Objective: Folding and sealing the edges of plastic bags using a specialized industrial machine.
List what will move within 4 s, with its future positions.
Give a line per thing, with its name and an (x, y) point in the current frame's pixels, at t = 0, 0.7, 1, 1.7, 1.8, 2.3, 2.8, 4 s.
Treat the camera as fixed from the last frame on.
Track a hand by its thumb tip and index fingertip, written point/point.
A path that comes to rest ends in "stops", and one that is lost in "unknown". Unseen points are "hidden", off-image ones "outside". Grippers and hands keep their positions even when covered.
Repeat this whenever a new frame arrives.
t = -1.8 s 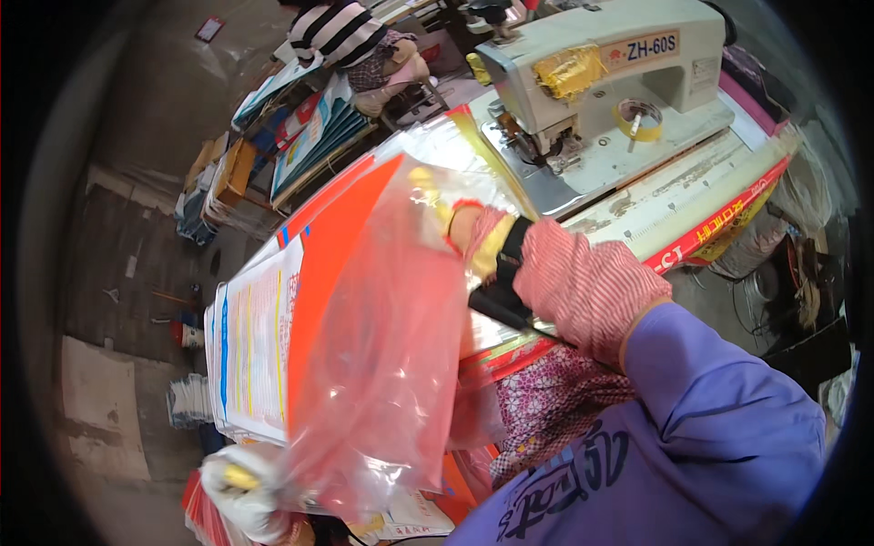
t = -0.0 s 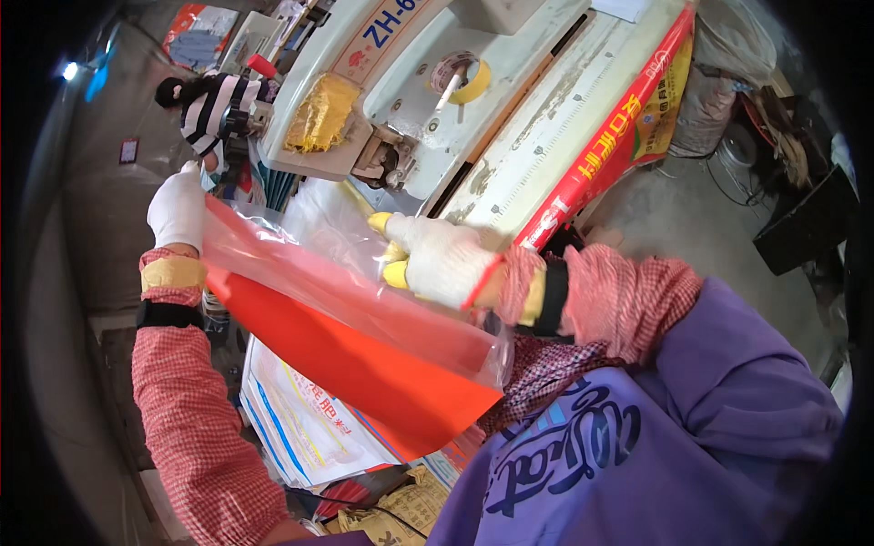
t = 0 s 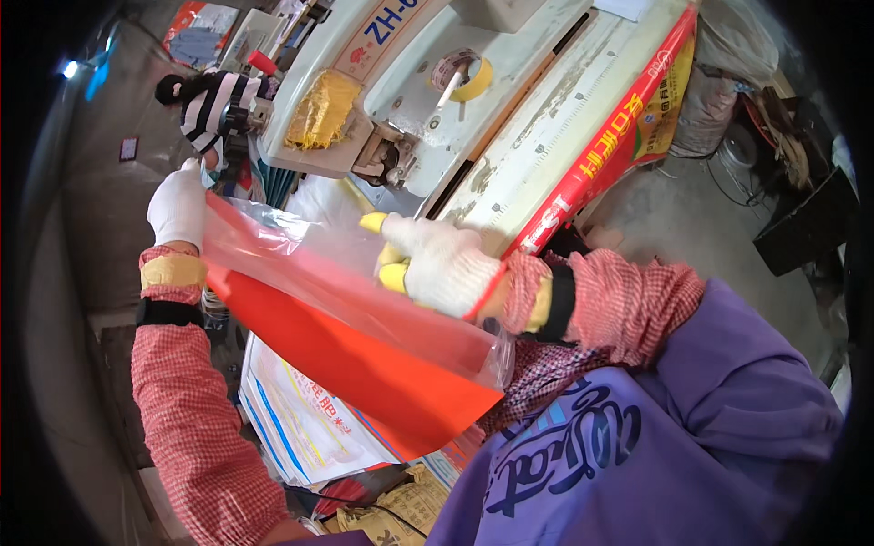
orange and white fertilizer bag with clear liner: (341, 348) (381, 375) (411, 333) (409, 332) (404, 323) (366, 284) (336, 221) (334, 263)
left hand: (189, 176)/(189, 173) (307, 176)/(297, 169) (343, 184)/(342, 168) (360, 204)/(369, 195) (352, 193)/(355, 188) (323, 202)/(324, 197) (459, 276)/(444, 237) (481, 418)/(453, 400)
right hand: (379, 281)/(379, 236) (387, 337)/(395, 322) (525, 284)/(521, 275) (552, 312)/(552, 295) (527, 287)/(531, 274) (415, 221)/(403, 219) (388, 201)/(388, 205) (407, 242)/(407, 232)

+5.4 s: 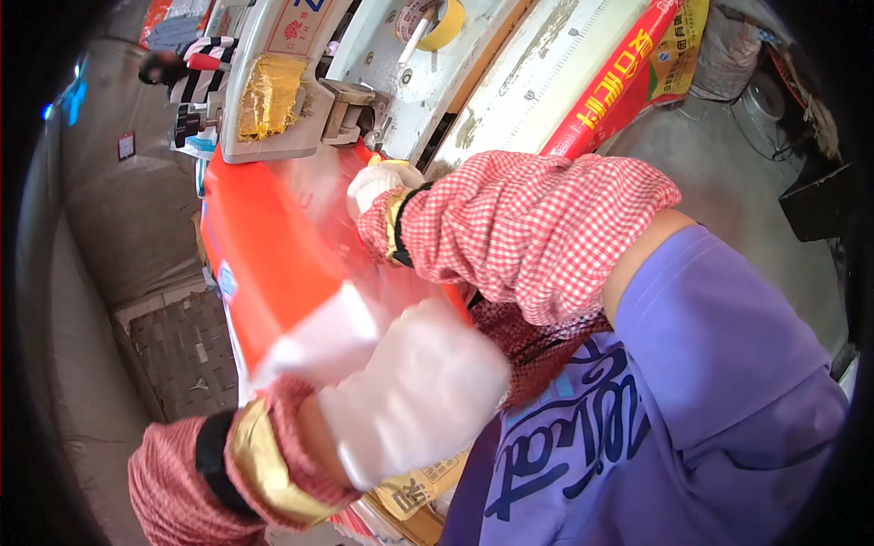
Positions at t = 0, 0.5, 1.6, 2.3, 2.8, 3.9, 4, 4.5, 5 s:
orange and white fertilizer bag with clear liner: (280, 266) (334, 260) (214, 266) (233, 245) (299, 291) (374, 368) (382, 372) (395, 474) (446, 451)
left hand: (455, 400)/(441, 394) (313, 275)/(304, 251) (237, 354)/(235, 351) (282, 326)/(270, 318) (313, 394)/(308, 388) (405, 449)/(408, 433) (435, 450)/(436, 433) outside/(411, 541) (511, 493)/(507, 485)
right hand: (380, 215)/(391, 217) (391, 213)/(398, 212) (360, 194)/(354, 178) (258, 158)/(260, 126) (415, 306)/(403, 297) (368, 293)/(352, 245) (411, 271)/(388, 248) (333, 312)/(327, 291) (429, 385)/(431, 377)

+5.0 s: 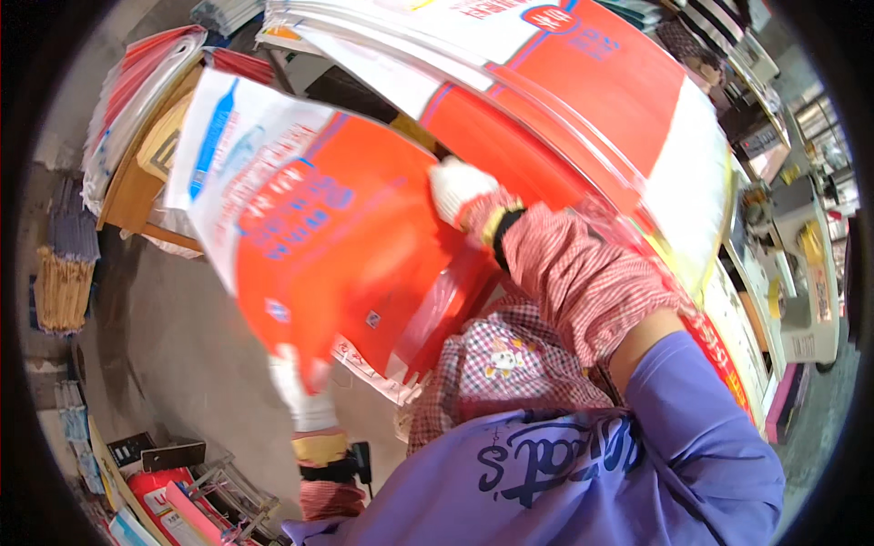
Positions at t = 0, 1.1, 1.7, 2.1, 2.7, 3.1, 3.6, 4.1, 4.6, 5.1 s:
orange and white fertilizer bag with clear liner: (314, 218) (393, 283) (390, 257) stops
orange and white fertilizer bag with clear liner: (574, 68) (574, 68) (587, 64) (568, 67) (572, 67) (542, 68) (541, 113) (529, 72) (560, 69) (599, 131)
left hand: (287, 354)/(286, 336) (469, 190)/(463, 179) (639, 171)/(641, 167) (620, 234)/(631, 230) outside outside (729, 126)/(763, 128) (727, 25)/(730, 22) unknown
right hand: (440, 184)/(443, 185) (463, 313)/(451, 296) (700, 187)/(678, 187) (678, 165)/(665, 164) (687, 189)/(693, 188) (668, 83)/(665, 79) (682, 67)/(672, 57) (620, 109)/(609, 106) (543, 239)/(547, 231) (748, 269)/(767, 267)

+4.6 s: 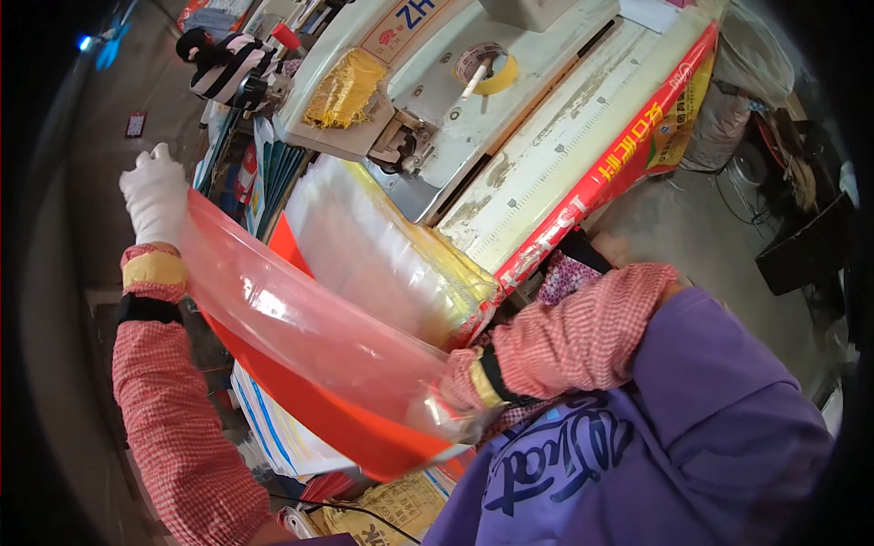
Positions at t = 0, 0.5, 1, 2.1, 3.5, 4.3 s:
orange and white fertilizer bag with clear liner: (314, 362) (352, 349) (357, 351) (418, 336) (337, 249) (343, 270)
left hand: (168, 171)/(165, 163) (204, 160)/(200, 159) (204, 160)/(200, 159) (368, 186)/(372, 184) (396, 290)/(372, 286) (492, 412)/(476, 403)
right hand: (438, 396)/(436, 384) (421, 235)/(415, 177) (395, 287)/(380, 269) (545, 285)/(564, 287) (420, 193)/(412, 190) (425, 231)/(424, 219)

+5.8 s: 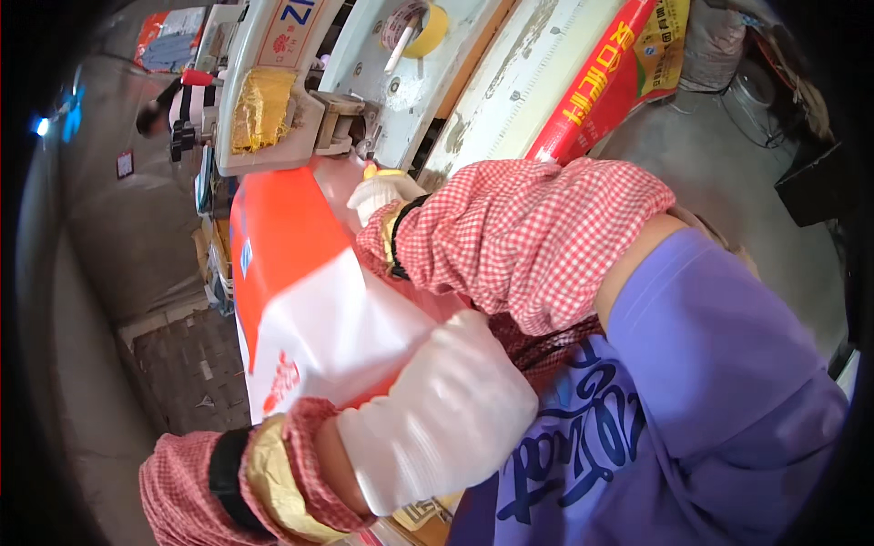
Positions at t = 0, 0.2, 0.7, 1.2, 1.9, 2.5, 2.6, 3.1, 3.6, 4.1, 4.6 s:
orange and white fertilizer bag with clear liner: (307, 280) (293, 278) (285, 216) (284, 257) (227, 239) (241, 311) (232, 328) (290, 326) (379, 348) (370, 397) (390, 413)
left hand: (467, 431)/(456, 425) (467, 417)/(455, 413) (369, 313)/(374, 278) (459, 338)/(451, 336) (301, 271)/(296, 272) (238, 360)/(234, 339) (237, 373)/(236, 346) (331, 385)/(320, 370) (391, 454)/(399, 442) (449, 447)/(453, 427) (464, 493)/(458, 482)
right hand: (355, 234)/(352, 245) (379, 191)/(364, 198) (371, 211)/(373, 211) (379, 199)/(385, 191) (369, 229)/(338, 197) (293, 256)/(295, 252) (287, 226)/(287, 224) (369, 295)/(356, 288) (281, 355)/(269, 352) (380, 241)/(368, 218) (391, 301)/(381, 290)

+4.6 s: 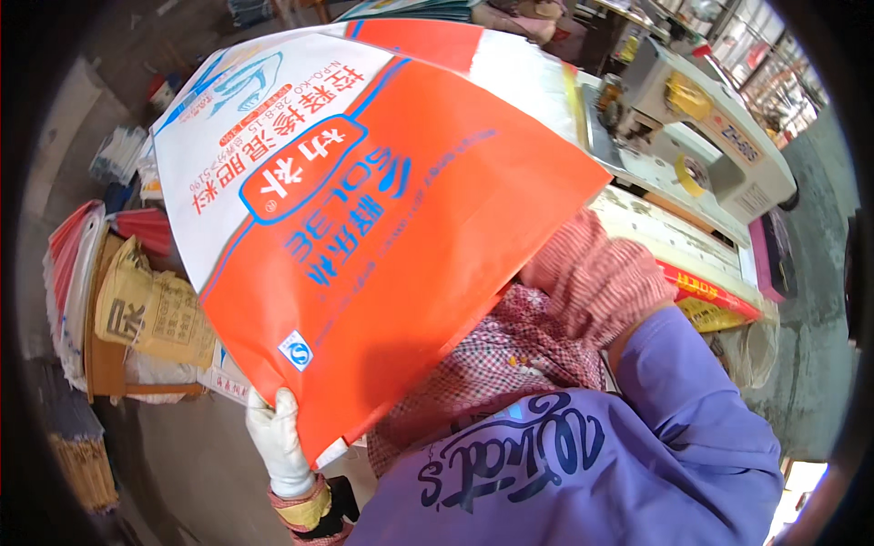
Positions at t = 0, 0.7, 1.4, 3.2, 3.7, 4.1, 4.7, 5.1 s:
orange and white fertilizer bag with clear liner: (362, 212) (307, 240) (249, 331) (321, 347) stops
orange and white fertilizer bag with clear liner: (423, 41) (423, 41) (423, 41) (355, 92) (344, 100) (351, 116) (328, 148) (315, 191)
left hand: (284, 386)/(279, 365) (229, 340)/(230, 326) (299, 435)/(300, 428) (439, 160)/(438, 156) (446, 122)/(435, 117) (340, 28)/(338, 35) (398, 16)/(398, 12) (507, 72)/(514, 70)
right hand: (464, 170)/(462, 156) (494, 79)/(481, 70) (344, 254)/(349, 249) (507, 137)/(489, 145) (432, 108)/(443, 120) (493, 123)/(491, 110) (464, 51)/(455, 63) (398, 98)/(398, 87)

